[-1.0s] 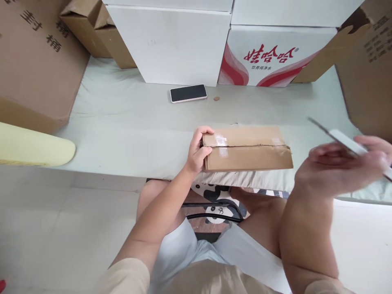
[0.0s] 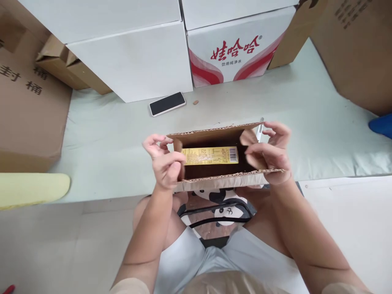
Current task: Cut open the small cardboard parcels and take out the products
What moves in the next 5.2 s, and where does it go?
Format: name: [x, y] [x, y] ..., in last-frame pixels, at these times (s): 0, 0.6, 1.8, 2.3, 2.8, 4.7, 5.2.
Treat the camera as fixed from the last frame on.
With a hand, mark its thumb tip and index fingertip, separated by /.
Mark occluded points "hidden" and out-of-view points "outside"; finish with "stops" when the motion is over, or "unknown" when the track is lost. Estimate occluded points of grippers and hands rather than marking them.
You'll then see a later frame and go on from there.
small cardboard parcel: [219, 157] [227, 155] [273, 111] [273, 111] [273, 111] [273, 111] [298, 91]
yellow snack box: [210, 155] [223, 159] [194, 190] [208, 158] [170, 90] [271, 52] [271, 52]
left hand: [176, 162]/[183, 163] [212, 170]/[218, 161] [186, 184]/[183, 168] [181, 169]/[180, 148] [155, 81]/[153, 86] [174, 126]/[167, 138] [172, 132]/[166, 143]
right hand: [282, 157]/[250, 155] [268, 181]/[266, 159] [309, 176]/[324, 169] [222, 158]/[220, 159] [178, 79]/[182, 84] [316, 69]/[310, 76] unknown

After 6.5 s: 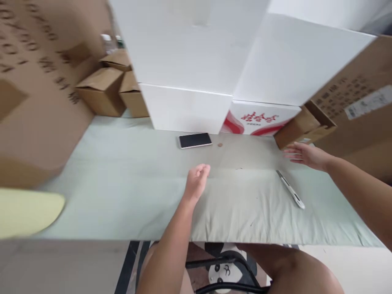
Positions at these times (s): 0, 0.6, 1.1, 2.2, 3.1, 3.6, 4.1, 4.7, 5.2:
small cardboard parcel: [134, 95] [134, 95] [138, 100] [174, 167] [174, 167] [174, 167] [174, 167] [189, 176] [211, 182]
left hand: [208, 166]/[201, 177] [158, 162]/[160, 177] [150, 161]/[151, 176] [106, 178]/[103, 189] [217, 129]/[207, 131] [222, 117]/[205, 119] unknown
right hand: [291, 143]/[285, 146] [136, 130]/[137, 122] [128, 120]/[128, 102] [210, 166]/[209, 152] [245, 188]/[238, 179] [250, 184]/[241, 177] [248, 184]/[240, 179] [259, 188]/[249, 181] [293, 192]/[291, 181]

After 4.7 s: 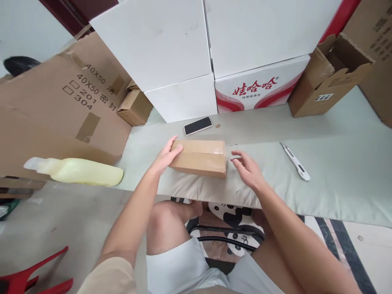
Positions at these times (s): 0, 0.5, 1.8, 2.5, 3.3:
white utility knife: [296, 162] [292, 157] [238, 170] [246, 174] hidden
small cardboard parcel: [198, 158] [218, 162] [252, 175] [254, 172] [249, 170]
left hand: [181, 146]/[177, 137] [195, 158]/[193, 144] [206, 177]/[204, 156] [209, 177]/[206, 154] [199, 167]/[202, 149]
right hand: [233, 160]/[229, 155] [294, 165]/[297, 153] [222, 170]/[217, 172] [233, 172]/[225, 174] unknown

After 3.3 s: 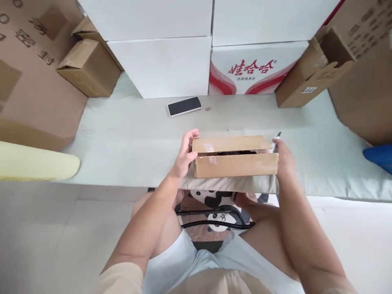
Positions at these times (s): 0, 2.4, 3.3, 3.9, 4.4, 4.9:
small cardboard parcel: [235, 157] [237, 172] [231, 155] [225, 160] [227, 158] [227, 155]
pink product box: hidden [233, 179] [233, 157] [229, 156] [225, 155] hidden
left hand: [196, 152]/[197, 132] [232, 176]/[238, 185] [219, 157]/[213, 164] unknown

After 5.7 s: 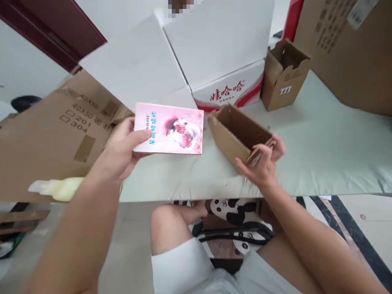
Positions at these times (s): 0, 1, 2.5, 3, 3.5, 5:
small cardboard parcel: [241, 137] [248, 129] [248, 129] [248, 129] [248, 129] [297, 82]
pink product box: hidden [207, 156] [306, 126] [277, 90] [264, 83] hidden
right hand: [235, 157]/[250, 146] [206, 165]/[209, 148] [298, 136]/[302, 127] [280, 87]/[281, 91] [274, 86]/[272, 90] [317, 86]/[320, 80]

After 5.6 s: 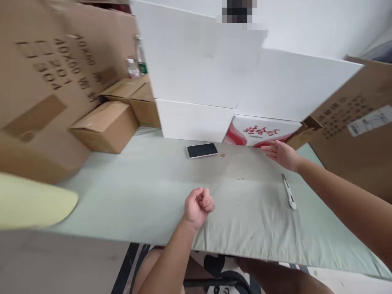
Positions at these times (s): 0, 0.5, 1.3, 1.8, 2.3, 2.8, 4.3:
white utility knife: [289, 193] [289, 193] [289, 193] [289, 193] [301, 200] [276, 200] hidden
small cardboard parcel: [106, 127] [106, 127] [149, 158] [237, 207] [241, 209] [238, 216] [249, 215]
left hand: [204, 188]/[199, 204] [152, 186]/[155, 200] [118, 195]/[126, 205] [209, 189]/[209, 176] [213, 195]/[208, 190] [212, 196]/[206, 197] [219, 190]/[217, 193]
right hand: [271, 140]/[263, 144] [106, 155]/[97, 143] [165, 176]/[159, 161] [280, 202]/[280, 195] [303, 206]/[299, 193] [255, 193]/[253, 186] unknown

